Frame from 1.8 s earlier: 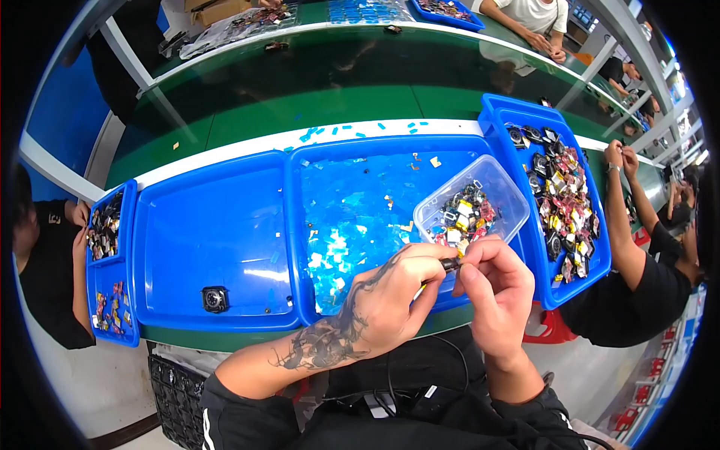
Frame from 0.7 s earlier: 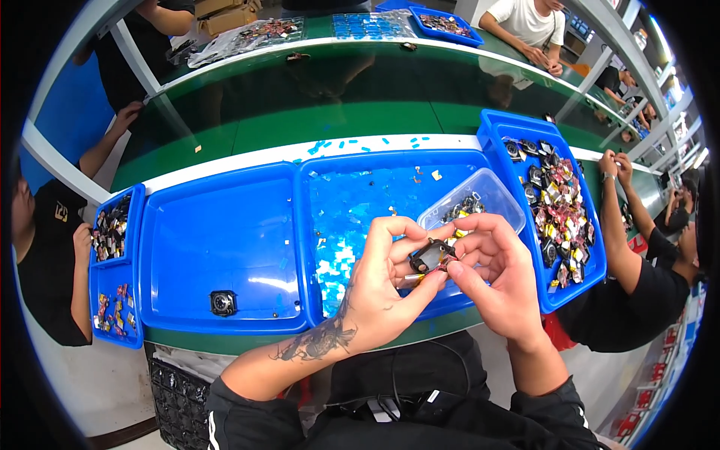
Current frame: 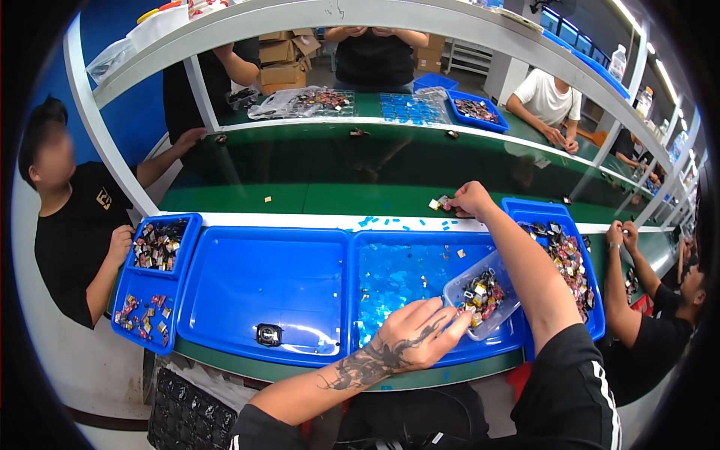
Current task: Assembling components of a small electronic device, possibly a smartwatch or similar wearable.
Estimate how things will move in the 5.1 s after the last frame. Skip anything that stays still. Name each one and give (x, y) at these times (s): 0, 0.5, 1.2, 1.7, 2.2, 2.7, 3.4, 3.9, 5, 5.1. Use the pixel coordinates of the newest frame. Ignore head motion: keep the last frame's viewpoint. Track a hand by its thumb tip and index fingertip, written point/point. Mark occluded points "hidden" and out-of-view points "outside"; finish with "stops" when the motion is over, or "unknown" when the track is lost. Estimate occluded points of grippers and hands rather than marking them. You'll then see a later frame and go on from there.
black watch case with attached red circuit board and battery: (446, 204) (514, 210) (514, 210) (514, 210) (514, 210) (514, 210) (514, 210) (514, 210) hidden hidden
black square watch case with screen: hidden hidden (538, 227) (563, 230) (483, 353) (445, 324) (436, 313) (436, 315) (454, 352) (454, 352)
red circuit board with wired battery: hidden hidden hidden hidden hidden hidden hidden (564, 259) (497, 347) (497, 345)
left hand: (455, 327)/(465, 315) (449, 329)/(455, 322) (447, 325)/(449, 319) (448, 322)/(453, 313) (476, 342)/(490, 332) (444, 327)/(448, 313) (441, 312)/(438, 298) (443, 310)/(443, 298) (474, 361)/(483, 340) (475, 364)/(483, 342)
right hand: (447, 202)/(455, 198) (540, 211)/(539, 208) (536, 237)/(535, 220) (558, 239)/(564, 221) (486, 370)/(495, 367) (518, 328)/(520, 319) (542, 225)/(540, 220) (585, 253)/(577, 243) (518, 323)/(510, 315) (516, 322)/(509, 313)

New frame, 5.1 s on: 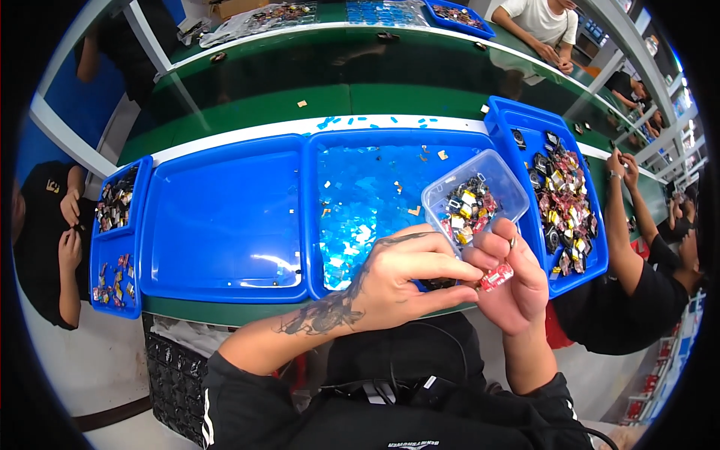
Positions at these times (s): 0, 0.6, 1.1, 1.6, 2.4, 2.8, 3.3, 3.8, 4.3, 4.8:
black square watch case with screen: (440, 283) (416, 272) hidden hidden hidden hidden (423, 268) (415, 281) (428, 242) (447, 222)
red circuit board with wired battery: (495, 277) (486, 279) (493, 306) (519, 292) (521, 286) (519, 282) (477, 269) (451, 270) (457, 228) (453, 254)
left hand: (467, 299)/(476, 272) (454, 292)/(468, 278) (442, 313)/(471, 316) (437, 310)/(461, 305) (450, 282)/(460, 266) (451, 285)/(462, 275) (458, 275)/(459, 257) (447, 252)/(451, 259) (432, 228)/(443, 216) (439, 238)/(446, 206)
right hand: (520, 246)/(510, 234) (513, 250)/(504, 233) (531, 275)/(519, 269) (536, 278)/(505, 219) (543, 265)/(542, 239) (536, 257)/(536, 239) (482, 239)/(474, 228) (458, 228)/(451, 213) (475, 218)/(472, 211) (462, 245)/(465, 234)

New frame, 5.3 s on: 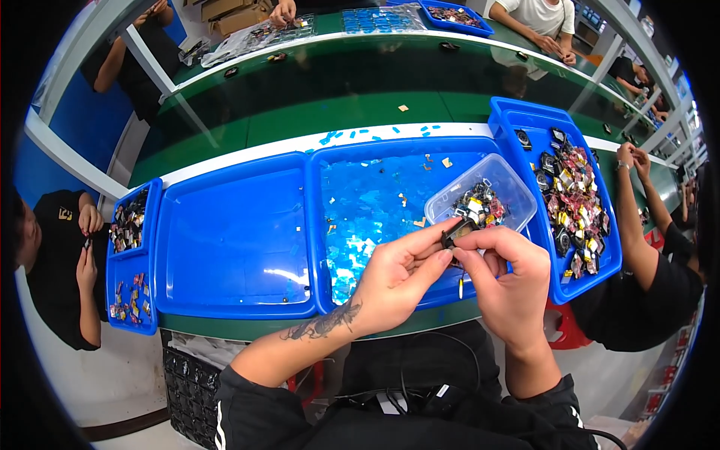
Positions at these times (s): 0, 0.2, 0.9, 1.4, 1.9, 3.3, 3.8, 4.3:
black square watch case with screen: (458, 233) (456, 233) (466, 247) (449, 230) (438, 228) (455, 232) (456, 236) (456, 240)
red circuit board with wired battery: (461, 268) (462, 265) (460, 274) (450, 262) (431, 259) (467, 253) (468, 258) (461, 261)
left hand: (447, 256)/(456, 217) (448, 260)/(458, 220) (447, 267)/(462, 234) (433, 233)/(445, 212) (414, 227)/(429, 203) (451, 252)/(446, 218) (450, 254)/(449, 223) (450, 254)/(449, 224)
right hand: (463, 252)/(467, 243) (466, 252)/(468, 245) (460, 256)/(466, 227) (465, 235)/(465, 204) (442, 279)/(449, 256) (475, 255)/(484, 240) (475, 258)/(481, 246) (478, 256)/(480, 251)

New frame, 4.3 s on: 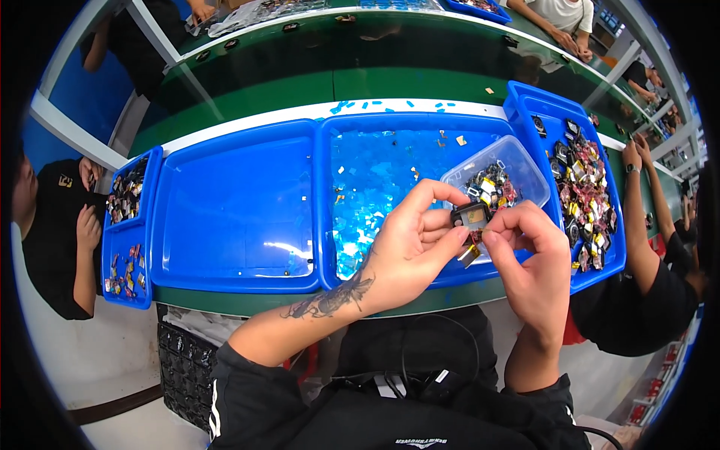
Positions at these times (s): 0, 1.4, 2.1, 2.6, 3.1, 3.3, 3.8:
black square watch case with screen: (470, 217) (465, 208) (467, 206) (461, 205) (465, 203) (465, 213) (462, 213)
red circuit board with wired battery: (475, 240) (476, 225) (477, 227) (465, 230) (475, 228) (471, 235) (477, 230)
left hand: (464, 232)/(464, 201) (463, 223)/(454, 196) (460, 219)/(454, 193) (449, 213)/(440, 194) (462, 241)/(471, 207) (463, 246)/(471, 211) (460, 250)/(462, 224)
right hand: (491, 236)/(494, 231) (486, 218)/(493, 219) (492, 220)/(498, 215) (482, 224)/(492, 198) (497, 220)/(504, 203) (493, 229)/(498, 216) (494, 239)/(500, 222)

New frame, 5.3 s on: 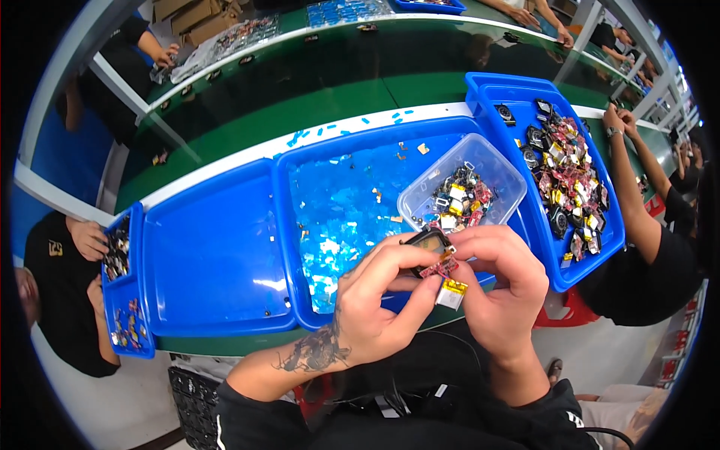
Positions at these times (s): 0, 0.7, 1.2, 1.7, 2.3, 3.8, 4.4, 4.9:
black square watch case with screen: (429, 246) (426, 256) (427, 250) (428, 247) (421, 248) (436, 252) (440, 252) (458, 245)
red circuit board with wired battery: (441, 267) (441, 284) (439, 278) (440, 274) (440, 272) (443, 281) (455, 280) (461, 278)
left hand: (431, 279)/(431, 254) (427, 288)/(430, 266) (428, 283)/(435, 251) (431, 283)/(435, 256) (421, 281)/(429, 260) (431, 287)/(438, 265) (436, 291)/(444, 268) (442, 286)/(459, 252)
right hand: (454, 257)/(457, 247) (445, 269)/(459, 253) (448, 269)/(457, 246) (450, 261)/(458, 242) (449, 262)/(448, 253) (454, 268)/(466, 244) (454, 268)/(463, 258) (468, 259)/(478, 248)

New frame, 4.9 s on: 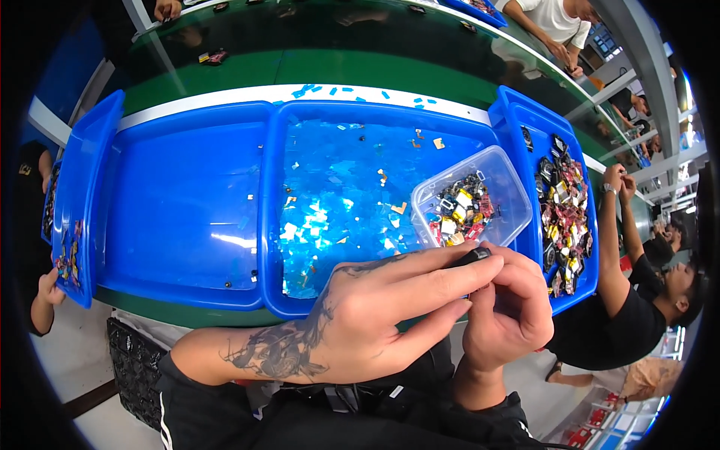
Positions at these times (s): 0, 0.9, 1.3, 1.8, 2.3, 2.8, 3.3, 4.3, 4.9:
black square watch case with screen: (474, 258) (472, 259) (482, 249) (484, 252) (493, 260) (505, 265) (514, 274) (517, 278) (505, 285)
red circuit board with wired battery: (468, 293) (486, 293) (488, 293) (492, 287) (510, 286) (524, 288) (532, 288) (526, 299) (513, 297)
left hand: (453, 299)/(485, 268) (456, 285)/(459, 224) (466, 265)/(466, 206) (473, 269)/(474, 212) (484, 272)/(489, 205) (494, 284)/(498, 237) (494, 295)/(509, 250) (499, 277)/(518, 265) (492, 281)/(502, 266)
right hand: (471, 272)/(490, 265) (497, 273)/(516, 260) (524, 298)/(528, 266) (492, 291)/(517, 297) (504, 281)/(526, 279) (518, 283)/(540, 282) (527, 284)/(548, 283) (530, 294)/(551, 295) (521, 293)/(535, 276)

